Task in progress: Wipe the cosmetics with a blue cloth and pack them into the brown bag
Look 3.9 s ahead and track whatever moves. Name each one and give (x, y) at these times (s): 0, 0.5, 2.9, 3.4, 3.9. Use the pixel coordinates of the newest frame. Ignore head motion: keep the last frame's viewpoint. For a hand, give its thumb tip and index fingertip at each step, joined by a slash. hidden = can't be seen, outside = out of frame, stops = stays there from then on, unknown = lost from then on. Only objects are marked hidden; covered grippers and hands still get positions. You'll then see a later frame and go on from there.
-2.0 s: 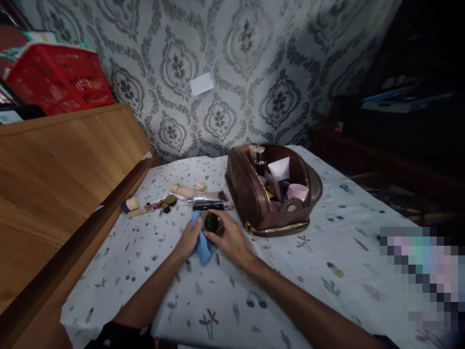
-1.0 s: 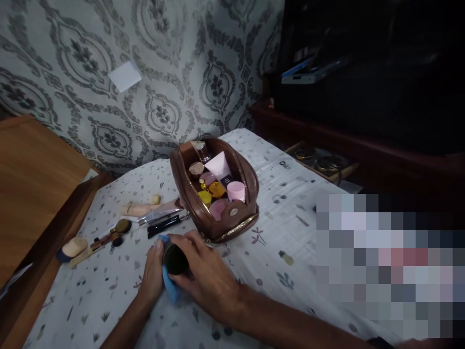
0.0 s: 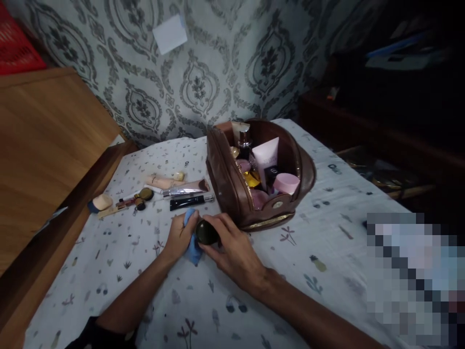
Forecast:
blue cloth: (193, 246) (210, 214) (229, 217) (236, 218) (205, 232)
jar with dark green lid: (206, 232) (286, 170) hidden hidden hidden
left hand: (198, 211)/(194, 229) (218, 211)/(229, 194) (227, 212)/(243, 189) (236, 213)/(251, 185) (206, 232)/(211, 211)
right hand: (204, 240)/(198, 219) (255, 193)/(258, 151) (223, 119)/(226, 131) (227, 136)/(239, 134) (220, 157)/(212, 156)

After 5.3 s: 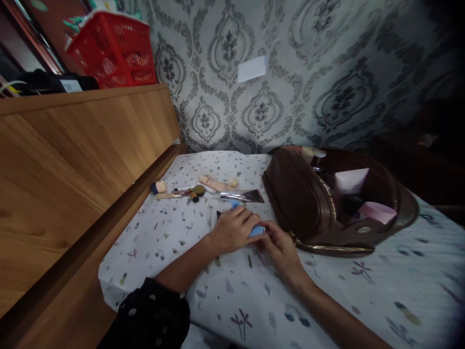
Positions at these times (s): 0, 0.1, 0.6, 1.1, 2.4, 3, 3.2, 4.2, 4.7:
blue cloth: (254, 229) (254, 228) (226, 214) (223, 223) (245, 241) (243, 241) (247, 242) (244, 236) (237, 227)
black cosmetic tube: (220, 214) (221, 214) (249, 218) (247, 216) (262, 251) (252, 239) (253, 238) (257, 244) (256, 227)
left hand: (265, 233)/(255, 219) (267, 235)/(258, 221) (234, 202)/(232, 205) (236, 200)/(234, 210) (257, 214)/(250, 213) (256, 214)/(246, 216) (260, 213)/(248, 215) (253, 204)/(242, 206) (241, 197)/(237, 202)
right hand: (256, 228)/(255, 228) (256, 228)/(255, 228) (270, 223)/(265, 221) (269, 226)/(261, 221) (255, 231)/(258, 243) (254, 248)/(250, 241) (255, 249)/(253, 239) (257, 232)/(263, 245) (270, 228)/(264, 227)

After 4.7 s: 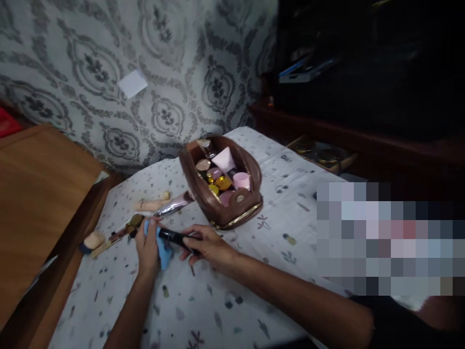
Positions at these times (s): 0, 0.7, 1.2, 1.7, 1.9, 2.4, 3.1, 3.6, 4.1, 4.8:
blue cloth: (163, 250) (158, 252) (161, 257) (164, 264) (189, 264) (197, 229) (200, 234) stops
black cosmetic tube: (179, 239) (175, 240) (187, 255) (189, 235) (216, 206) (204, 136) (193, 155) hidden hidden hidden
left hand: (154, 220)/(159, 223) (147, 220)/(158, 220) (155, 223)/(168, 223) (167, 225)/(173, 229) (190, 219)/(200, 225) (202, 226)/(203, 208) (206, 227)/(202, 211) (205, 228)/(202, 212) (207, 228)/(203, 210) (206, 227)/(201, 204)
right hand: (176, 241)/(182, 237) (175, 235)/(180, 240) (171, 244)/(180, 243) (190, 259)/(176, 230) (208, 209)/(203, 201) (201, 130)/(198, 127) (197, 159)/(194, 160) (201, 157)/(192, 161) (203, 161)/(197, 165) (202, 161)/(196, 161)

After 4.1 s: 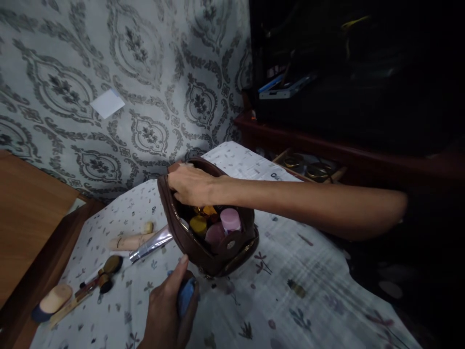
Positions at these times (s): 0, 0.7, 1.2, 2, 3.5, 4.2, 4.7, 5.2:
blue cloth: (186, 296) (185, 297) (165, 303) (120, 275) outside (113, 348) outside (118, 348)
slim white tube with black cap: (92, 275) (92, 275) (92, 275) (92, 275) (168, 278) (153, 287) (157, 282) (158, 280)
left hand: (191, 283)/(186, 255) (189, 284)/(182, 251) (170, 295)/(167, 266) (116, 281)/(122, 267) (146, 317)/(153, 322) (105, 300)/(111, 315) (110, 298)/(110, 319) (112, 299)/(122, 298)
right hand: (182, 192)/(176, 197) (183, 192)/(176, 192) (176, 181)/(177, 194) (131, 318)/(144, 310) (136, 308)/(147, 299) (134, 327)/(146, 301) (151, 322)/(153, 292) (145, 313)/(152, 291)

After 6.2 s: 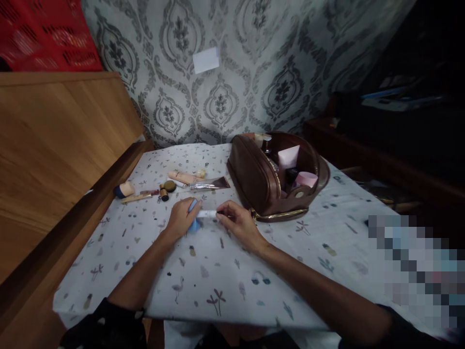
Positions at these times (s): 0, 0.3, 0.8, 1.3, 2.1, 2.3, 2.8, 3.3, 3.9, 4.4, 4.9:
blue cloth: (194, 222) (190, 225) (191, 230) (196, 231) (214, 229) (218, 219) (219, 228) (213, 222) (214, 223) (226, 221) (212, 225)
slim white tube with black cap: (208, 214) (208, 212) (211, 208) (215, 207) (233, 208) (229, 210) (225, 211) (222, 213) (222, 215) (223, 213) (224, 211)
left hand: (202, 202)/(197, 214) (197, 196)/(196, 206) (203, 200)/(202, 206) (207, 202)/(205, 208) (223, 200)/(222, 207) (224, 200)/(224, 196) (227, 211)/(224, 211) (219, 207)/(219, 208) (215, 219)/(222, 203) (236, 228)/(234, 207) (223, 220)/(214, 214)
right hand: (217, 215)/(218, 214) (219, 209)/(221, 209) (225, 203)/(225, 200) (230, 200)/(227, 196) (242, 205)/(241, 201) (230, 213)/(229, 209) (227, 222)/(226, 219) (226, 217)/(227, 213) (224, 216)/(228, 217) (224, 220)/(228, 218) (232, 214)/(232, 212)

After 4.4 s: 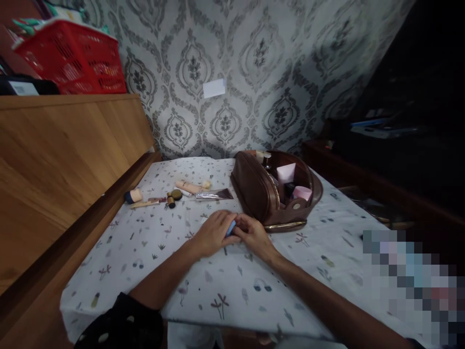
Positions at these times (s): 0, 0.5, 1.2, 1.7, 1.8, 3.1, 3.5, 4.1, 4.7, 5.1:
blue cloth: (230, 228) (216, 232) (207, 222) (230, 219) (231, 216) (216, 222) (216, 222) (217, 224) (235, 222) (261, 212)
slim white tube with black cap: (227, 221) (228, 219) (227, 219) (241, 221) (241, 224) (230, 221) (231, 220) (239, 219) (265, 217) (297, 208)
left hand: (239, 235)/(238, 215) (227, 227)/(218, 222) (210, 204)/(208, 207) (230, 222)/(232, 212) (233, 228)/(236, 221) (224, 229)/(215, 224) (223, 227)/(216, 223) (226, 223)/(214, 227) (245, 215)/(230, 223) (277, 197)/(253, 215)
right hand: (229, 227)/(232, 226) (236, 221)/(236, 220) (238, 221)/(238, 220) (238, 224)/(239, 223) (239, 227)/(237, 225) (242, 221)/(241, 220) (242, 220)/(242, 222) (261, 217)/(258, 217) (298, 219)/(290, 216) (338, 211)/(323, 208)

